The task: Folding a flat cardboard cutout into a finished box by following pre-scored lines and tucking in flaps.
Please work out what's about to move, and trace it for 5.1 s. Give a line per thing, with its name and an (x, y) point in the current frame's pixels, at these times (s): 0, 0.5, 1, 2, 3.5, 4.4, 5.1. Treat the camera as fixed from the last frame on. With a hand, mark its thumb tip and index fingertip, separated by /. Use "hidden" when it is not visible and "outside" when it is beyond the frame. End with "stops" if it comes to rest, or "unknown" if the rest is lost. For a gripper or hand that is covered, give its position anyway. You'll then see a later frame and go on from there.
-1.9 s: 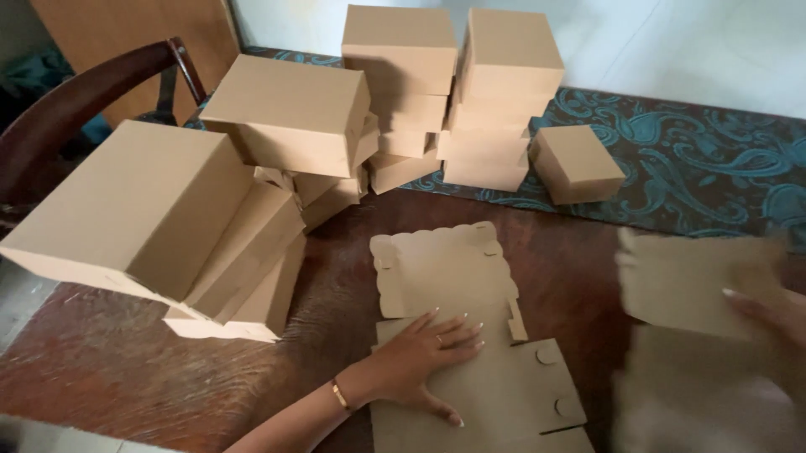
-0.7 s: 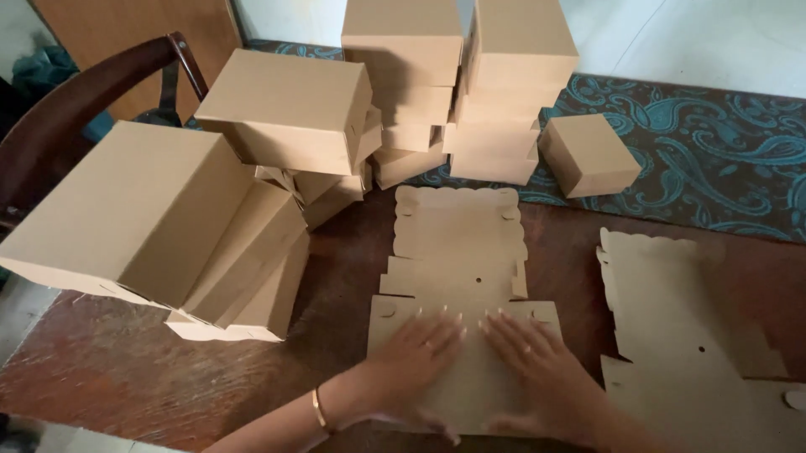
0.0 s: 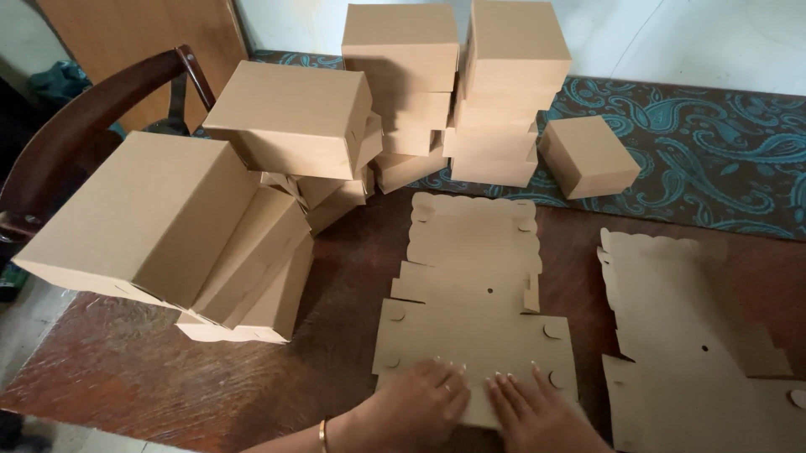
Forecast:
scalloped cardboard box cutout: (476, 315) (481, 299) (479, 299) (485, 283) (483, 293) (497, 297) (486, 331)
left hand: (454, 410)/(462, 391) (457, 361)/(466, 330) (463, 379)/(467, 322) (429, 308)/(424, 294) (444, 341)/(450, 293) (423, 311)/(426, 280) (427, 300)/(410, 259)
right hand: (486, 448)/(488, 389) (497, 355)/(497, 322) (486, 388)/(487, 335) (533, 326)/(551, 288) (487, 395)/(487, 307) (621, 327)/(629, 270) (571, 294)/(574, 269)

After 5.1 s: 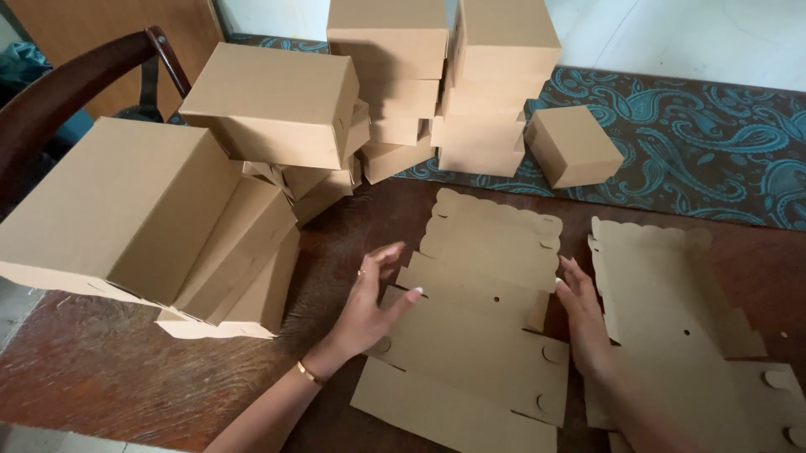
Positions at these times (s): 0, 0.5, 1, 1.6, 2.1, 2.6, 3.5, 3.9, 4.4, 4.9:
scalloped cardboard box cutout: (476, 321) (485, 327) (461, 346) (465, 342) (466, 345) (463, 345) (454, 363) (464, 338) (468, 356) (474, 363)
left hand: (417, 292)/(400, 251) (417, 295)/(419, 276) (381, 309)/(427, 299) (408, 326)/(427, 280) (407, 327)/(432, 310) (430, 365)/(438, 300) (375, 313)/(437, 295) (406, 308)/(438, 303) (420, 322)/(452, 325) (425, 331)/(438, 309)
right hand: (559, 282)/(561, 258) (535, 299)/(534, 279) (514, 329)/(499, 303) (527, 334)/(508, 279) (537, 329)/(506, 285) (527, 318)/(498, 302) (540, 314)/(522, 307) (500, 337)/(505, 295) (489, 353)/(499, 308) (529, 322)/(515, 310)

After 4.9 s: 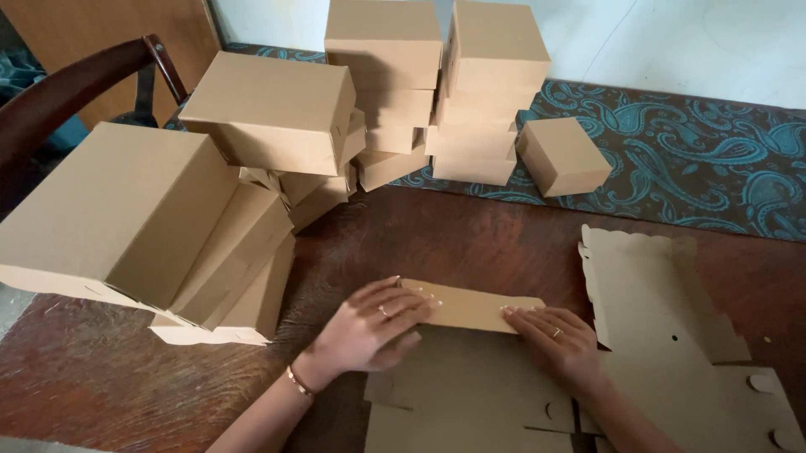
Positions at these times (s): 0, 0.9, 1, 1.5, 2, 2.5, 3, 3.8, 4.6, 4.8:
scalloped cardboard box cutout: (469, 365) (469, 346) (466, 334) (446, 294) (448, 289) (447, 290) (450, 291) (454, 288) (440, 302) (443, 305)
left hand: (420, 333)/(433, 311) (437, 417)/(457, 334) (440, 397)/(450, 321) (423, 353)/(393, 306) (396, 392)/(373, 344) (425, 408)/(428, 363) (415, 390)/(427, 367) (418, 372)/(426, 348) (390, 401)/(400, 382) (385, 396)/(400, 384)
right hand: (522, 324)/(509, 313) (527, 307)/(531, 289) (526, 308)/(529, 290) (488, 372)/(510, 344) (526, 395)/(541, 340) (486, 417)/(485, 356) (487, 404)/(478, 364) (507, 367)/(501, 360) (498, 410)/(484, 389) (486, 417)/(480, 396)

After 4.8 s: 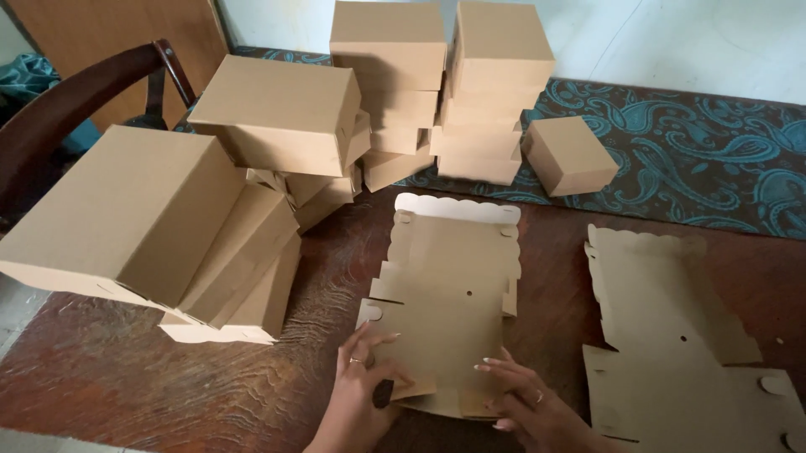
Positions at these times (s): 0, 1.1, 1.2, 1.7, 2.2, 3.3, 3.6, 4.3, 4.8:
left hand: (390, 397)/(405, 385) (382, 393)/(345, 320) (406, 410)/(361, 318) (423, 383)/(425, 361) (442, 401)/(446, 376) (438, 374)/(362, 288) (438, 376)/(389, 286) (441, 399)/(445, 329) (442, 398)/(449, 329)
right hand: (490, 419)/(485, 398) (500, 402)/(451, 391) (495, 405)/(452, 391) (492, 386)/(494, 380) (473, 407)/(469, 369) (472, 367)/(521, 295) (479, 367)/(510, 295) (502, 327)/(505, 289) (498, 308)/(506, 283)

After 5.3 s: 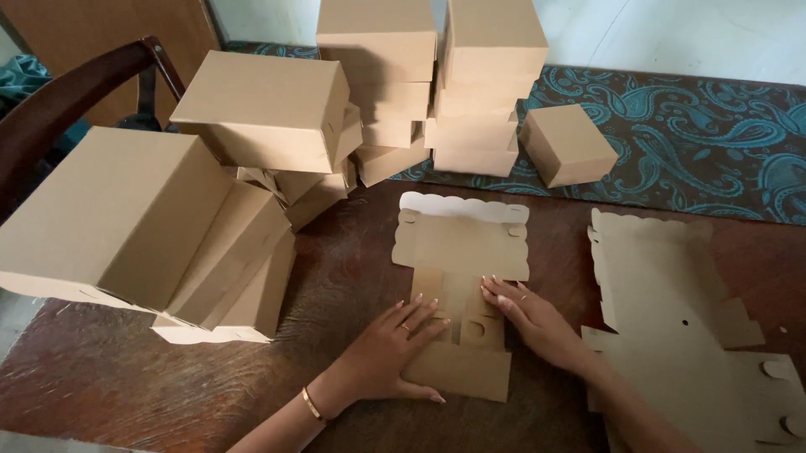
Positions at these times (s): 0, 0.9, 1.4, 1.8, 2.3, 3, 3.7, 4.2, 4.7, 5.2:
scalloped cardboard box cutout: (461, 297) (461, 297) (461, 267) (462, 268) (463, 271) (462, 282) (467, 287) (463, 293) stops
left hand: (441, 404)/(448, 323) (431, 398)/(447, 315) (424, 336)/(439, 269) (432, 298)/(406, 310) (429, 290)/(417, 280) (450, 321)/(424, 259) (432, 303)/(412, 249) (450, 377)/(441, 277) (410, 304)/(439, 290) (421, 308)/(444, 298)
right hand: (500, 298)/(482, 282) (488, 425)/(470, 312) (500, 316)/(498, 307) (508, 315)/(505, 302) (504, 309)/(516, 323) (504, 314)/(487, 293) (506, 293)/(525, 257) (473, 367)/(483, 287) (515, 319)/(486, 295) (509, 326)/(496, 306)

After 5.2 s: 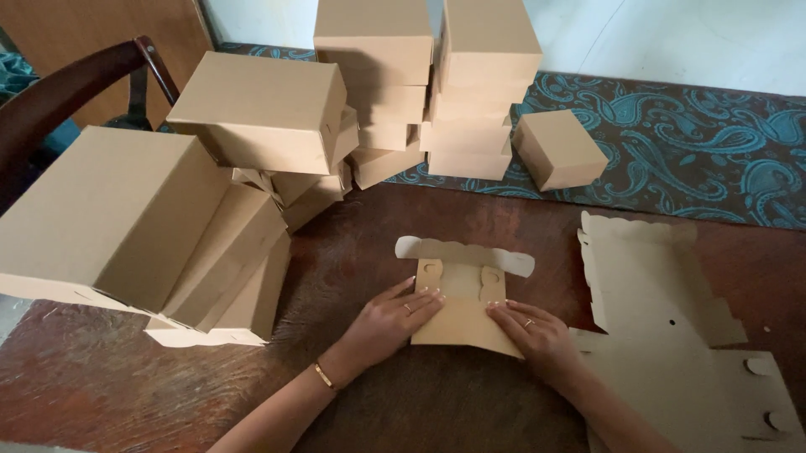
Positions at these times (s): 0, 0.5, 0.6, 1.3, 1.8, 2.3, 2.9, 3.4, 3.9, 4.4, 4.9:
scalloped cardboard box cutout: (463, 299) (461, 334) (462, 337) (459, 332) (460, 323) (459, 319) (468, 301) (492, 261) (485, 257) (483, 255) (486, 247)
left hand: (418, 310)/(442, 300) (436, 335)/(424, 327) (442, 339)/(420, 294) (438, 321)/(435, 277) (438, 312)/(414, 256) (429, 286)/(425, 269) (430, 256)/(421, 240) (489, 173)/(490, 133) (490, 149)/(494, 159) (459, 173)/(478, 169) (480, 166)/(480, 143)
right hand: (505, 328)/(492, 308) (491, 329)/(493, 324) (480, 336)/(502, 304) (479, 331)/(480, 284) (490, 309)/(513, 261) (518, 287)/(509, 294) (509, 255)/(519, 261) (559, 169)/(557, 175) (528, 183)/(522, 185) (489, 198)/(505, 212) (544, 168)/(547, 196)

